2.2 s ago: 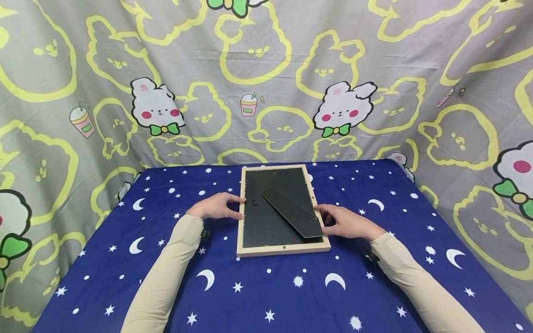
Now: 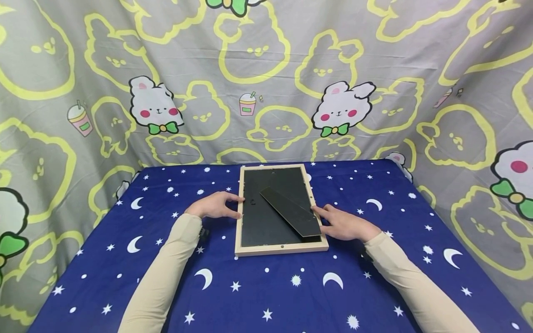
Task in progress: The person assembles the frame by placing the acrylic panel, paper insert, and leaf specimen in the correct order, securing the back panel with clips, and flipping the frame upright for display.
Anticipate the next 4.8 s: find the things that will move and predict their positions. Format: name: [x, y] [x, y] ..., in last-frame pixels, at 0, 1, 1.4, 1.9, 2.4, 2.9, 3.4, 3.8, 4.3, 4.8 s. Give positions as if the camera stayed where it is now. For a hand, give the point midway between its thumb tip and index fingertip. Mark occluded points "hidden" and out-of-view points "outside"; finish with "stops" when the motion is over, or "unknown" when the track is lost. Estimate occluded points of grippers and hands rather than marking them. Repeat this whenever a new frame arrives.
right hand: [314, 218] [316, 219] [317, 214] [310, 222] [310, 231] stops

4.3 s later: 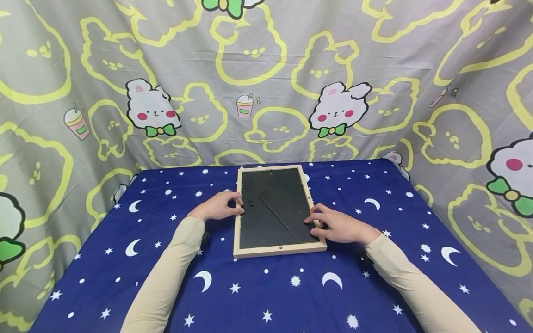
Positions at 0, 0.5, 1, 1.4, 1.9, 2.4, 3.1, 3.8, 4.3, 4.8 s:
right hand: [309, 230] [308, 230] [308, 230] [308, 230] [308, 230] [309, 230] [306, 223] [292, 236] [291, 241] [290, 241]

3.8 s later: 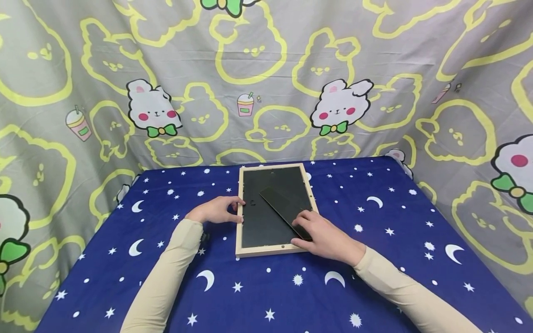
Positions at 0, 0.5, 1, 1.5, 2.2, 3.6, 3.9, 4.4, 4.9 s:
left hand: [244, 215] [243, 214] [244, 215] [244, 215] [244, 215] [244, 214] [244, 214] [244, 214] [237, 197]
right hand: [293, 235] [292, 240] [292, 240] [292, 239] [295, 240] [291, 238] [291, 238] [293, 240] [296, 224]

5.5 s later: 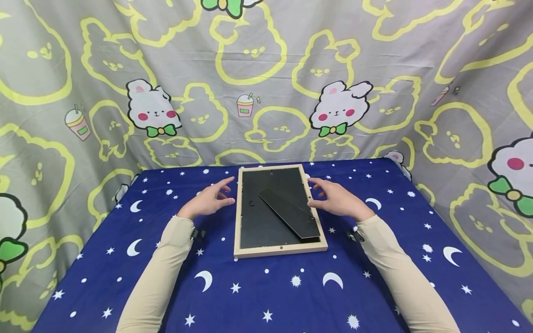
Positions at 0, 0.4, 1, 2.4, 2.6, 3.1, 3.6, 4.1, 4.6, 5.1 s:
wooden picture frame with black back and stand: [277, 207] [277, 207] [277, 207] [274, 207] [273, 205] [273, 195] [273, 185] [272, 178] [272, 173] [271, 167]
left hand: [233, 190] [240, 198] [243, 201] [242, 203] [242, 202] [239, 192] [237, 184] [236, 179] [236, 177] [234, 175]
right hand: [309, 192] [309, 197] [305, 204] [303, 204] [303, 203] [305, 194] [307, 186] [308, 181] [309, 178] [308, 175]

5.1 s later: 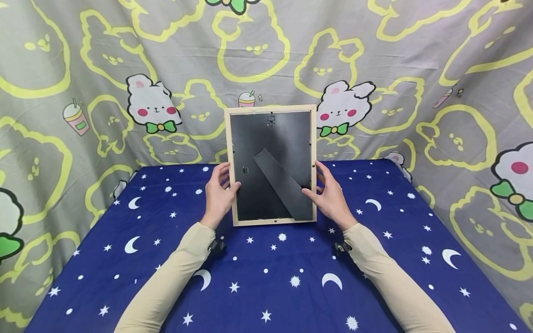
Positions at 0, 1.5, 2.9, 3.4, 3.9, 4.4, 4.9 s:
left hand: [234, 174] [230, 174] [228, 172] [226, 165] stops
right hand: [310, 175] [310, 175] [311, 175] [310, 173] [298, 187] [296, 190] [295, 193]

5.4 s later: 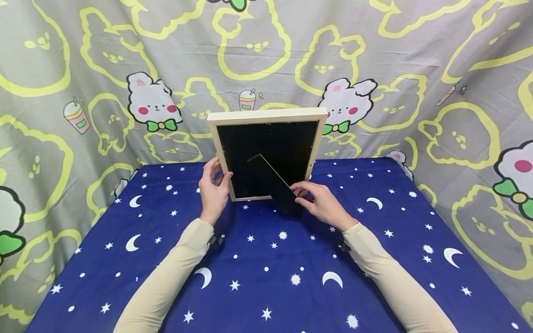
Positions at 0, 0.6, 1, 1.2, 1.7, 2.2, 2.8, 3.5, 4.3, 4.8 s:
left hand: [226, 165] [223, 165] [224, 166] [224, 166] [223, 167] [225, 167] [224, 165] [208, 151] stops
right hand: [293, 196] [289, 202] [287, 205] [287, 205] [289, 206] [291, 205] [293, 192] [321, 162] stops

